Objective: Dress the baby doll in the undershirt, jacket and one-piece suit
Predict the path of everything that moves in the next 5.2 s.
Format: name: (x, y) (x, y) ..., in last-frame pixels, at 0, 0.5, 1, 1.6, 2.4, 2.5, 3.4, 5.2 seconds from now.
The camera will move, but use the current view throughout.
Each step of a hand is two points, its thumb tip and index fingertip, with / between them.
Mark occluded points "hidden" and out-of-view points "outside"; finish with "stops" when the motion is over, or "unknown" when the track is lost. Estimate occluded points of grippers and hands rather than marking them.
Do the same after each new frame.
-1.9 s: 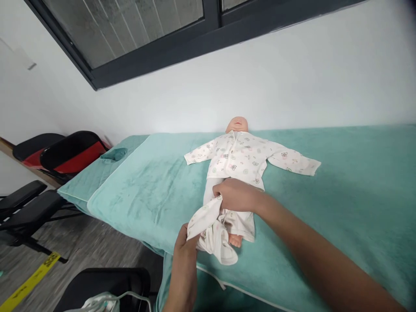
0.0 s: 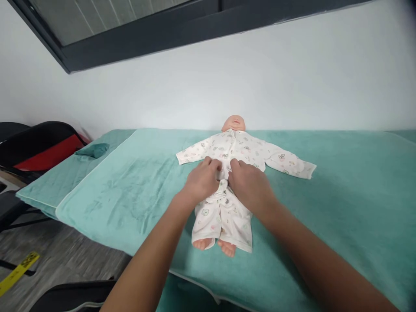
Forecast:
white printed baby pants: (222, 208) (222, 208) (222, 208) (223, 207) (227, 201) (227, 200) (228, 201) (232, 203)
left hand: (213, 179)/(221, 174) (214, 165)/(214, 169) (191, 173)/(189, 170) (197, 179)/(200, 186) (205, 191)/(202, 190) (201, 191)/(199, 193) (226, 178)/(222, 178) (205, 172)/(209, 169)
right hand: (233, 174)/(233, 175) (244, 164)/(243, 162) (283, 170)/(281, 170) (249, 199)/(254, 198) (245, 170)/(249, 171) (244, 170)/(249, 172) (246, 168)/(253, 175) (246, 167)/(245, 165)

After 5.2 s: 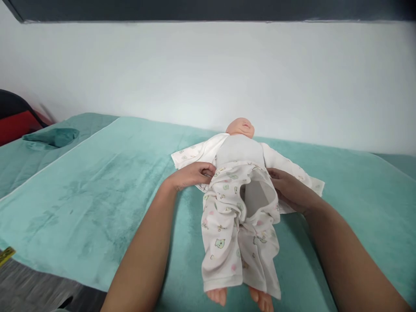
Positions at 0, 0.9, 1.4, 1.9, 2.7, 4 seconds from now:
white printed baby pants: (239, 221) (245, 219) (238, 219) (237, 219) (239, 221) (240, 210)
left hand: (213, 184)/(218, 180) (218, 175)/(218, 172) (214, 164)/(208, 161) (214, 160)/(208, 157) (221, 164)/(219, 166) (223, 151)/(225, 150)
right hand: (259, 181)/(255, 177) (258, 182)/(254, 166) (258, 179)/(254, 169) (259, 178)/(254, 168) (264, 179)/(261, 176) (256, 149)/(258, 152)

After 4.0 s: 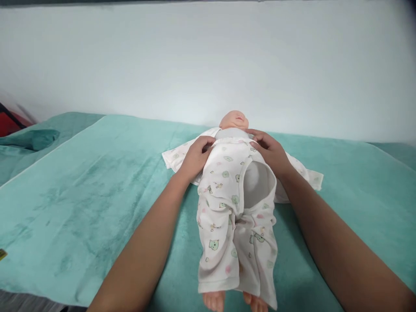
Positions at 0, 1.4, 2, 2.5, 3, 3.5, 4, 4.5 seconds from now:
white printed baby pants: (237, 211) (235, 201) (241, 202) (244, 207) (244, 206) (238, 198) (244, 203) (247, 208)
left hand: (216, 147)/(218, 146) (211, 166)/(214, 162) (218, 166)/(219, 163) (216, 179)/(222, 170) (217, 177)/(220, 167) (218, 158)/(221, 155) (223, 159)/(225, 152) (224, 160)/(223, 154)
right hand: (251, 143)/(253, 147) (257, 170)/(251, 164) (257, 169)/(251, 161) (257, 168)/(251, 161) (257, 167)/(252, 159) (258, 166)/(252, 156) (257, 167)/(252, 160) (258, 162)/(253, 157)

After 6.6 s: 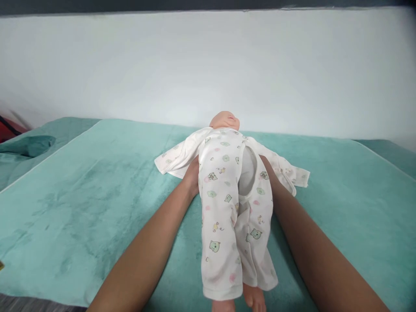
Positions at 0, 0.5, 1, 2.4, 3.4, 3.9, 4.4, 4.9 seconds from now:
white printed baby pants: (235, 204) (231, 199) (228, 203) (234, 240) (233, 241) (231, 234) (229, 234) (224, 227)
baby doll: (232, 167) (230, 167) (225, 176) stops
left hand: (216, 157)/(217, 153) (207, 154)/(210, 152) (205, 148)/(209, 143) outside (209, 310)/(202, 287) (198, 301)/(209, 279) (180, 286)/(189, 268) (195, 188)/(198, 180)
right hand: (245, 165)/(248, 168) (256, 152)/(254, 149) (230, 135)/(232, 138) outside outside (220, 301)/outside (271, 258)/(258, 244) (252, 205)/(251, 205)

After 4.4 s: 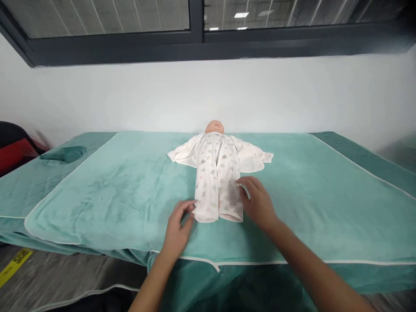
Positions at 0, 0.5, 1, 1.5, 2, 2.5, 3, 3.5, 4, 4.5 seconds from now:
white printed baby jacket: (218, 152) (218, 151) (217, 152) (218, 158) (216, 153) (217, 165) stops
left hand: (193, 212)/(197, 202) (197, 169)/(198, 165) (192, 178)/(196, 177) (181, 166)/(177, 165) (202, 153)/(201, 155) (208, 127)/(210, 128) (202, 132)/(205, 133) (208, 132)/(210, 135) (211, 127)/(211, 128) (212, 128)/(212, 130)
right hand: (241, 190)/(234, 185) (235, 174)/(234, 176) (242, 178)/(239, 180) (256, 165)/(259, 164) (230, 149)/(229, 150) (216, 136)/(220, 140) (217, 129)/(216, 134) (215, 131)/(214, 132) stops

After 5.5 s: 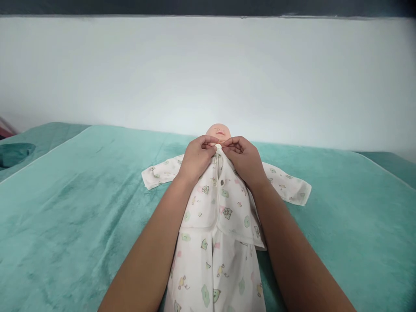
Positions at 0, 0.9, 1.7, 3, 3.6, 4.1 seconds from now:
left hand: (215, 150)/(219, 143) (212, 162)/(220, 152) (216, 165)/(217, 168) (215, 165)/(222, 161) (213, 168)/(219, 157) (208, 169)/(216, 174)
right hand: (225, 150)/(225, 145) (220, 163)/(217, 155) (227, 168)/(231, 176) (219, 176)/(223, 169) (225, 165)/(224, 164) (218, 172)/(239, 185)

